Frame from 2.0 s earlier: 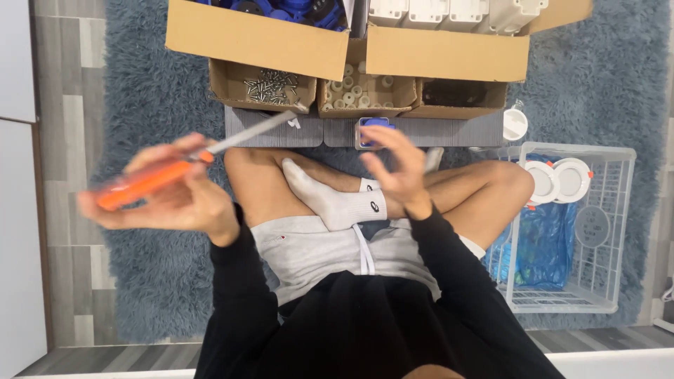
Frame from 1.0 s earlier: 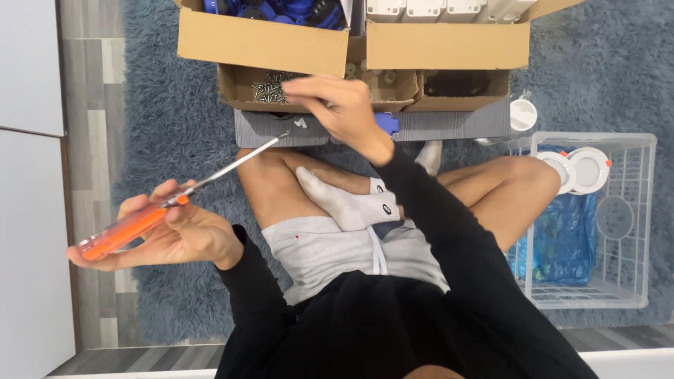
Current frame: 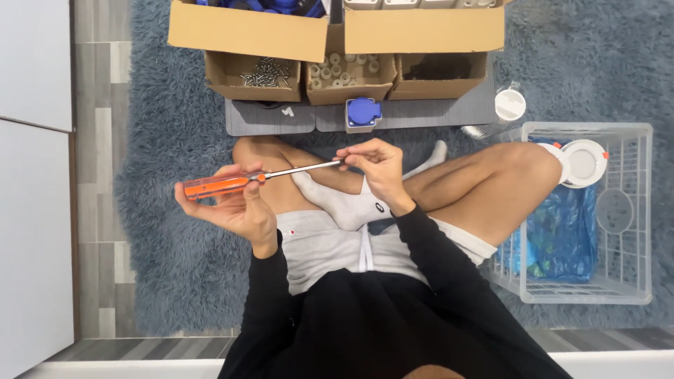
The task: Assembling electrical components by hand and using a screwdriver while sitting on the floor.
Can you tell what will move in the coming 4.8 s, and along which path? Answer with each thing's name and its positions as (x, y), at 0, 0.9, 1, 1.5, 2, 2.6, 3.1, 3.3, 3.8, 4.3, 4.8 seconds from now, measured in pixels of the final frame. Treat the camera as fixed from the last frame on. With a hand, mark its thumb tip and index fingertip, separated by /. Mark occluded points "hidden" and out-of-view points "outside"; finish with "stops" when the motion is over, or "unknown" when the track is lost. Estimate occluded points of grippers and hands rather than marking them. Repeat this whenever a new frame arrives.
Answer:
orange-handled screwdriver: (256, 179) (275, 165) (272, 164) (233, 148) (255, 115) (297, 99) (315, 90) (335, 82) (349, 68) stops
blue-capped white socket box: (362, 114) (362, 114) (362, 114) (365, 116) (367, 114) (367, 126) (366, 124) (366, 122) (367, 120) stops
small metal screw: hidden (357, 164) (357, 162) (333, 133) (338, 116) (347, 122) (349, 118) hidden hidden hidden hidden
left hand: (248, 177)/(174, 192) (268, 163)/(196, 167) (268, 161)/(195, 164) (232, 150)/(140, 160) (265, 114)/(185, 106) (315, 105)/(257, 77) (335, 104)/(288, 62) (356, 103)/(325, 49) (346, 61)/(354, 31) (353, 73)/(352, 33) (357, 74)/(350, 30)
right hand: (349, 155)/(351, 148) (355, 170)/(362, 167) (353, 168)/(359, 165) (346, 133)/(349, 118) (355, 134)/(359, 133) (362, 141)/(377, 150) (360, 141)/(375, 149) stops

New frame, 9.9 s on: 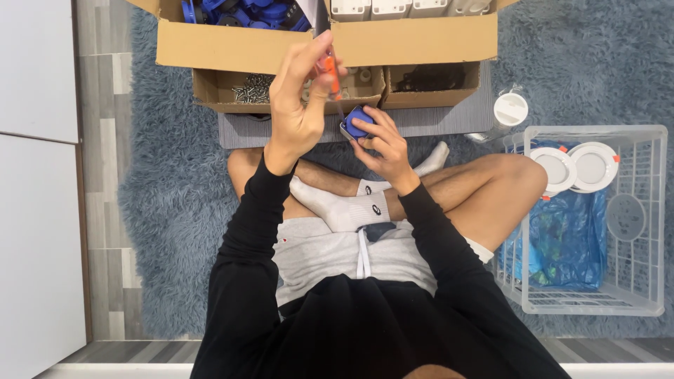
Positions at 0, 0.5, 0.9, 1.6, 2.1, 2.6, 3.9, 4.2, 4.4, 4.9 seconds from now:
orange-handled screwdriver: (334, 82) (336, 81) (335, 80) (328, 71) (330, 77) (328, 81) (98, 301) (113, 263) (257, 186) (380, 196)
left hand: (335, 75)/(329, 38) (330, 76)/(335, 41) (327, 73)/(333, 38) (334, 74)/(326, 34) (329, 73)/(332, 37) (346, 86)/(334, 44) (97, 290)/(97, 287) (125, 250)/(124, 250) (264, 198)/(262, 179) (388, 205)/(387, 205)
right hand: (353, 140)/(367, 148) (353, 140)/(368, 148) (353, 140)/(367, 148) (353, 139)/(368, 147) (353, 140)/(367, 147) (355, 139)/(369, 148) outside (665, 230)/(651, 256) (550, 180)/(553, 195) (406, 187)/(416, 189)

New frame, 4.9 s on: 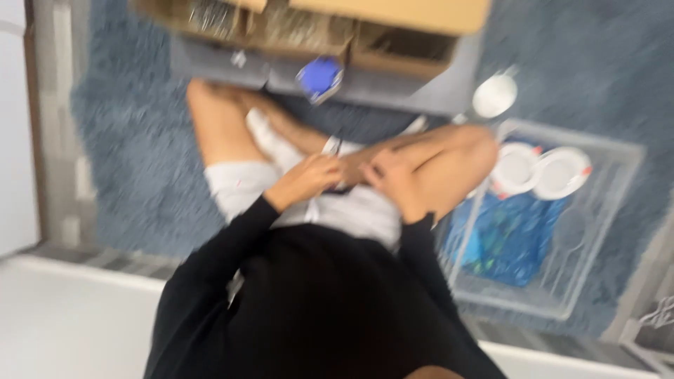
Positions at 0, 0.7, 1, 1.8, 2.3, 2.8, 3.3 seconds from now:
orange-handled screwdriver: (333, 168) (301, 138) (301, 138) hidden hidden hidden hidden
blue-capped white socket box: (320, 78) (320, 78) (320, 78) (323, 106) (320, 133) stops
left hand: (339, 180)/(339, 180) (302, 122)/(296, 98) (322, 100)/(296, 62) (321, 127)/(308, 99) (306, 133)/(316, 97) (318, 137)/(323, 104) (317, 147)/(326, 114)
right hand: (362, 164)/(373, 169) (357, 158)/(365, 162) (335, 144)/(342, 149) (309, 132)/(347, 84) (310, 155)/(318, 110) (310, 148)/(319, 107) (319, 148)/(336, 104)

